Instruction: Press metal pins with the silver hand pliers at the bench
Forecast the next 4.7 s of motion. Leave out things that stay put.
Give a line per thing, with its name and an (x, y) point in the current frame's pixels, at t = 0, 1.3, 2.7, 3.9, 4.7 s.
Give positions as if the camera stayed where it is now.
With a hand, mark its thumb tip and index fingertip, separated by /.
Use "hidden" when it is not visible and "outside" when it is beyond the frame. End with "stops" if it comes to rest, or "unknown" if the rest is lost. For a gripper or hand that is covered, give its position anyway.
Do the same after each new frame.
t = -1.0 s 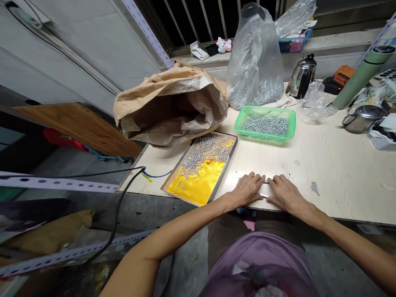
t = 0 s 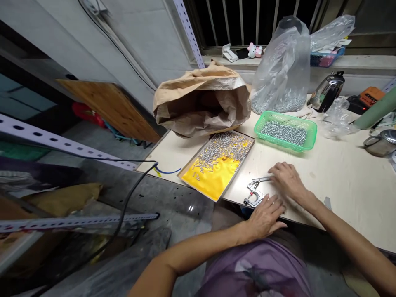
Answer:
silver hand pliers: (257, 191) (258, 192) (260, 192) (257, 193) (270, 195)
left hand: (286, 226)/(285, 209) (215, 161)/(215, 164) (247, 197)/(244, 200) (249, 199)/(244, 201) (266, 203)/(273, 185)
right hand: (268, 178)/(268, 177) (276, 193)/(270, 189) (272, 203)/(268, 201) (270, 205)/(271, 177) (274, 204)/(275, 185)

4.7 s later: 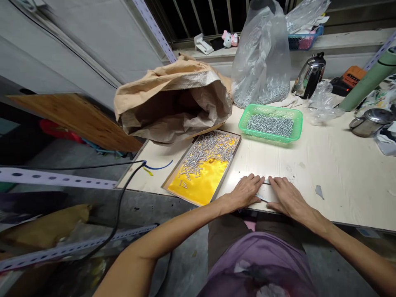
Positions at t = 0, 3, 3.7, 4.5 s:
silver hand pliers: (262, 191) (250, 187) (250, 187) (253, 179)
left hand: (260, 200)/(265, 181) (260, 201)/(263, 191) (247, 194)/(239, 202) (232, 184)/(234, 184)
right hand: (268, 200)/(266, 181) (292, 200)/(291, 197) (257, 192)/(253, 186) (263, 184)/(259, 185)

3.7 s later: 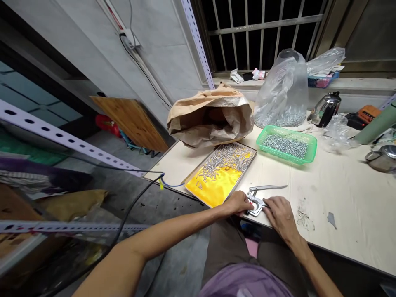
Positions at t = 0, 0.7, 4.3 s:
left hand: (256, 207)/(247, 213) (243, 194)/(244, 195) (245, 184)/(247, 183)
right hand: (266, 206)/(263, 200) (273, 200)/(269, 200) (274, 212)/(270, 205)

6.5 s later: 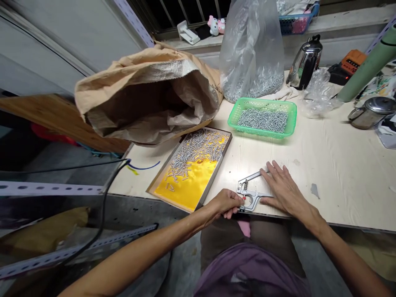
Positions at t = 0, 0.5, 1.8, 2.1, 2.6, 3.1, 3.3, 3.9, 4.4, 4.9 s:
silver hand pliers: (253, 190) (253, 190) (265, 191) (264, 185) (251, 190) (254, 182) (255, 180) stops
left hand: (248, 202)/(241, 206) (249, 202)/(240, 207) (264, 195)/(261, 192) (264, 194)/(264, 180) (243, 196)/(236, 199) (242, 176)/(241, 173) (238, 172)/(238, 170) (211, 132)/(216, 136) (200, 157)/(201, 161) unknown
right hand: (260, 197)/(260, 171) (266, 198)/(262, 169) (270, 191)/(269, 194) (270, 193)/(266, 180) (263, 193)/(261, 191) (263, 188)/(260, 184) (264, 187)/(261, 184) (263, 188)/(262, 182) (269, 185)/(262, 185) (271, 186)/(264, 184)

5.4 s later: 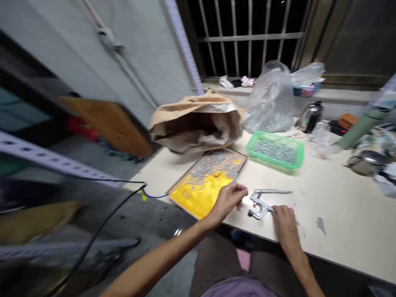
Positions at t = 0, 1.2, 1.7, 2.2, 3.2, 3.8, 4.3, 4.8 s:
small metal pin: hidden hidden hidden (254, 208) (249, 212) (250, 214) stops
left hand: (250, 187)/(245, 189) (257, 205)/(245, 209) (253, 209)/(245, 212) (257, 209)/(249, 216) (254, 212)/(249, 216) (254, 217)/(246, 219) (250, 217)/(246, 219) (247, 219)/(246, 219)
right hand: (273, 210)/(270, 206) (267, 210)/(268, 208) (274, 212)/(269, 210) (275, 211)/(270, 208) (261, 215)/(252, 209) (258, 215)/(253, 206) (270, 206)/(263, 198) (267, 194)/(264, 193)

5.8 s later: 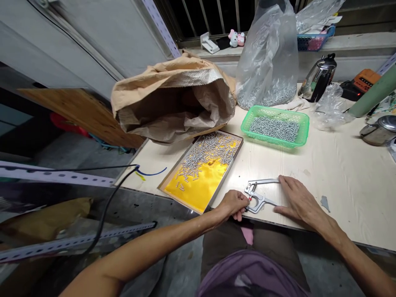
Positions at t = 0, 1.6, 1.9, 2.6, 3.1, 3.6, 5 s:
silver hand pliers: (260, 195) (274, 192) (273, 187) (261, 189) stops
right hand: (274, 205)/(276, 177) (272, 193)/(274, 188) (274, 197)/(277, 180) (281, 200)/(271, 191) (286, 202)/(273, 192) (281, 203)/(275, 192) (231, 177)/(232, 178)

